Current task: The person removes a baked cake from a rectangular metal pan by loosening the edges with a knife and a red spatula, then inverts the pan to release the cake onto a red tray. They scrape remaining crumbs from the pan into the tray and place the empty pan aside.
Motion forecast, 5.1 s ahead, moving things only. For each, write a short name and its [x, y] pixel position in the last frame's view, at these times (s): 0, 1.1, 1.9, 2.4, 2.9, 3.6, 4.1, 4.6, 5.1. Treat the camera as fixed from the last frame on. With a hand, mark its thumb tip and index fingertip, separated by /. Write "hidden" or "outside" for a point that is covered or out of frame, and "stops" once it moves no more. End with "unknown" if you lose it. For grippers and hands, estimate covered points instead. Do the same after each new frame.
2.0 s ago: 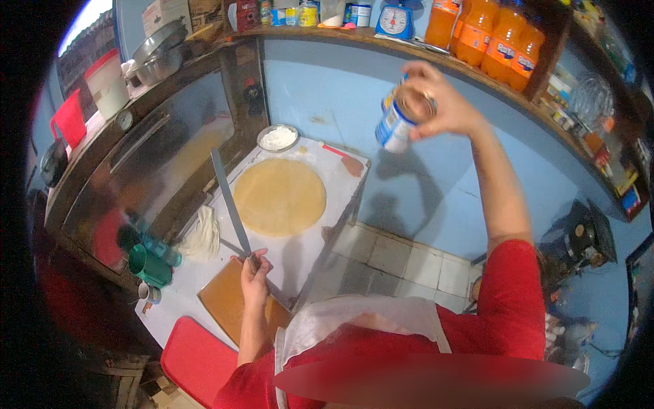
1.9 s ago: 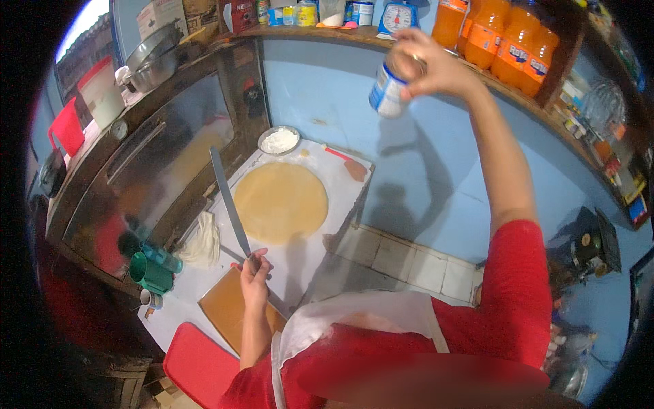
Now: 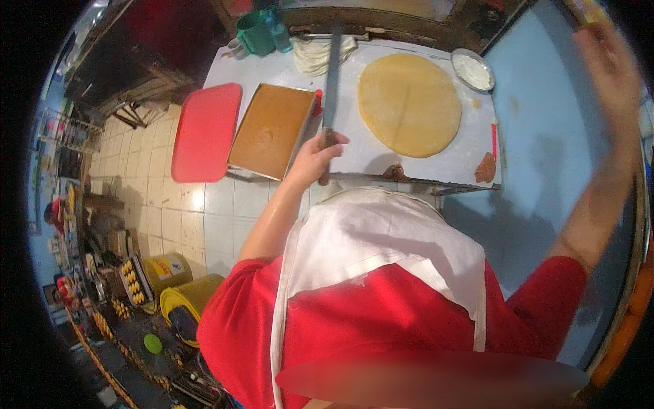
long wooden-handled palette knife: [331, 107] [192, 147] [182, 149] [192, 128] [201, 128] [320, 114] [335, 160] [345, 133] [321, 113]
white cloth: [321, 53] [321, 53] [312, 49] outside outside hidden hidden hidden hidden
rectangular metal pan with baked cake: [272, 131] [272, 131] [272, 131] [272, 131] [272, 131] [276, 132] [287, 135] [279, 143] [278, 143]
left hand: [339, 149]/[342, 142] [207, 175]/[209, 168] [202, 175]/[201, 169] [208, 155]/[207, 150] [215, 156]/[215, 151] [246, 109]/[249, 105] [247, 129]/[251, 127] [240, 153]/[244, 150] [238, 139]/[241, 136]
right hand: [543, 67]/[544, 33] [343, 135]/[341, 128] [316, 47]/[316, 45] outside outside [312, 105]/[315, 88] [327, 150]/[335, 141] [339, 124]/[344, 114] [308, 104]/[309, 110]

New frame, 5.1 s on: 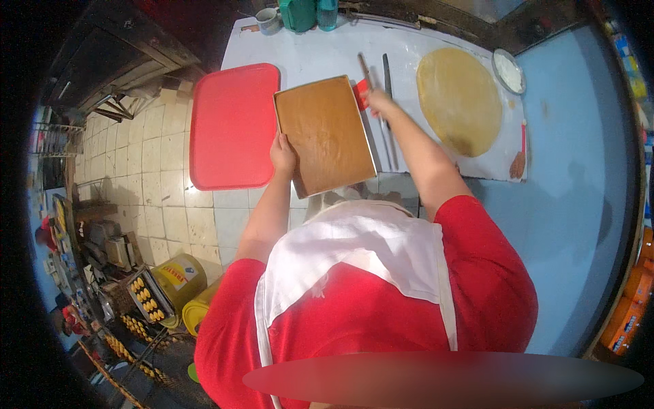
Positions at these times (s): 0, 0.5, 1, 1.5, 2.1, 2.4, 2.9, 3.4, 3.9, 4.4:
long wooden-handled palette knife: [376, 104] [397, 42] [388, 74] [367, 64] [383, 98] [393, 131] [403, 148] [381, 84] [376, 74] [413, 178]
red triangular plastic scraper: [362, 93] [369, 73] stops
left hand: [282, 134]/[281, 128] [284, 134]/[282, 127] [288, 126]/[287, 118] [288, 125]/[288, 117] [287, 125]/[286, 116] [287, 123]/[287, 116] [286, 125]/[285, 118] stops
right hand: [362, 93]/[361, 100] [388, 40]/[385, 37] [371, 69]/[371, 67] [359, 65]/[361, 66] [371, 100]/[376, 103] [379, 134]/[379, 132] [389, 151]/[388, 148] [366, 80]/[367, 74] [364, 77]/[370, 79] [398, 169]/[397, 164]

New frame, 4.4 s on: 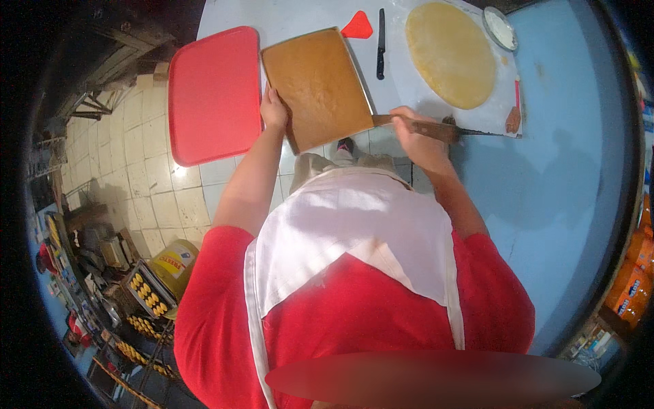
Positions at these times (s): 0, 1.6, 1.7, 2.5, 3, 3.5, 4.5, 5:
long wooden-handled palette knife: [413, 126] [408, 40] [407, 41] [429, 104] [427, 67] [413, 52] [453, 109] [403, 53]
rectangular metal pan with baked cake: [317, 90] [337, 95] [337, 94] [337, 91] [338, 92] [338, 92] [334, 100] [327, 94]
left hand: [273, 90]/[269, 82] [277, 84]/[275, 79] [276, 84]/[274, 79] [275, 80]/[274, 78] [275, 81]/[274, 77] [276, 81]/[274, 77] [284, 126]/[270, 126] [287, 125]/[286, 121]
right hand: [397, 117]/[395, 112] [399, 42]/[400, 41] [397, 42]/[398, 41] [415, 105]/[414, 100] [413, 55]/[413, 49] [400, 48]/[400, 44] [433, 102]/[428, 103] [384, 52]/[383, 51]

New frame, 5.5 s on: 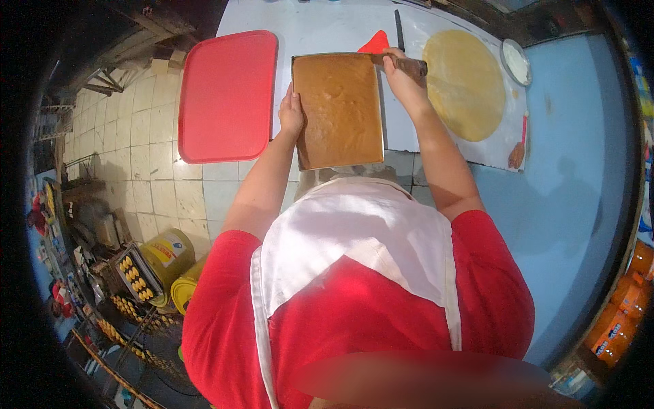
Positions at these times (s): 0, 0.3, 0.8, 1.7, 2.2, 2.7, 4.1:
long wooden-handled palette knife: [398, 62] [388, 43] [398, 80] [413, 132] [398, 64] [395, 80] [439, 93]
rectangular metal pan with baked cake: [337, 110] [339, 110] [339, 109] [338, 110] [338, 111] [338, 110] [350, 98]
left hand: [295, 92]/[292, 82] [295, 93]/[293, 82] [295, 92]/[293, 82] [295, 91]/[293, 82] [295, 93]/[292, 82] [294, 92]/[292, 82] [290, 108]/[289, 98]
right hand: [385, 57]/[385, 52] [376, 47]/[382, 49] [387, 86]/[388, 83] [397, 131]/[402, 127] [384, 60]/[386, 53] [385, 81]/[384, 78] [426, 78]/[426, 68]

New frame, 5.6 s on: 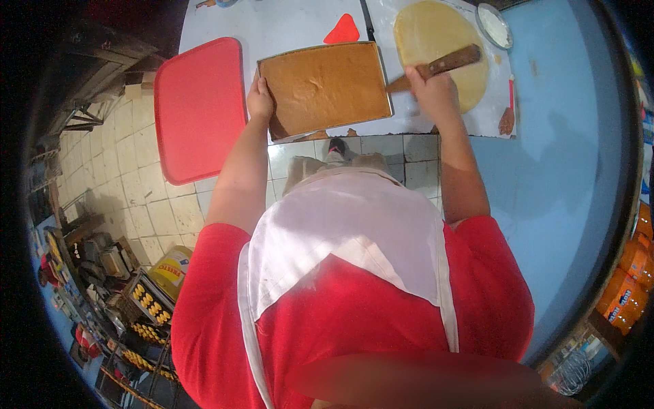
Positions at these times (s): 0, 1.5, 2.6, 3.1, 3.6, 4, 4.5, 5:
long wooden-handled palette knife: [429, 71] [509, 125] hidden hidden hidden hidden hidden hidden
rectangular metal pan with baked cake: [325, 90] [316, 88] [299, 99] [309, 101] [308, 113] stops
red triangular plastic scraper: [343, 31] [343, 31] [343, 31] [343, 31] [343, 31] [332, 18] [309, 11] [260, 73]
left hand: [261, 78]/[259, 70] [252, 89]/[251, 78] [280, 147]/[260, 150] [268, 132]/[260, 124] [267, 141]/[246, 128] [295, 94]/[268, 71] [299, 97]/[272, 76] [302, 97]/[271, 78]
right hand: [406, 74]/[408, 75] [502, 159]/[516, 145] unknown

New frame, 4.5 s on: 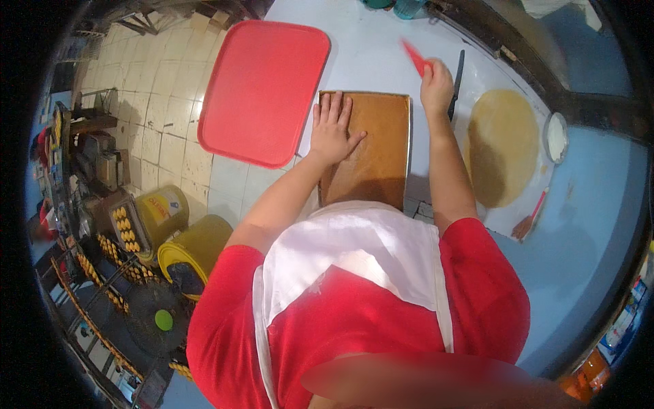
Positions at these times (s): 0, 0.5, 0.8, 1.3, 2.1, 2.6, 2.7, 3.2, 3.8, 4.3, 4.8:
rectangular metal pan with baked cake: [365, 148] [364, 149] [366, 148] [365, 148] [364, 149] [364, 149] [364, 149] [365, 149] [370, 159] [365, 165] [366, 163]
red triangular plastic scraper: [416, 57] [341, 95] [336, 97] [341, 99] [375, 97] [379, 101] [379, 107] [402, 103] [437, 150] [359, 113] [338, 123]
left hand: [364, 132]/[348, 97] [366, 134]/[347, 99] [366, 133]/[346, 100] [365, 134]/[348, 101] [362, 125]/[346, 99] [364, 122]/[344, 103] [363, 125]/[344, 110] [351, 87]/[350, 85] [307, 157]/[309, 140] [348, 146]/[339, 116] [356, 160]/[342, 125]
right hand: [423, 68]/[425, 63] [362, 95]/[352, 88] [349, 95]/[346, 92] [350, 98]/[348, 97] [389, 100]/[384, 97] [384, 104]/[383, 104] [383, 110]/[382, 111] [415, 118]/[413, 110] [451, 155]/[444, 151] [373, 117]/[373, 109] [354, 130]/[348, 123]

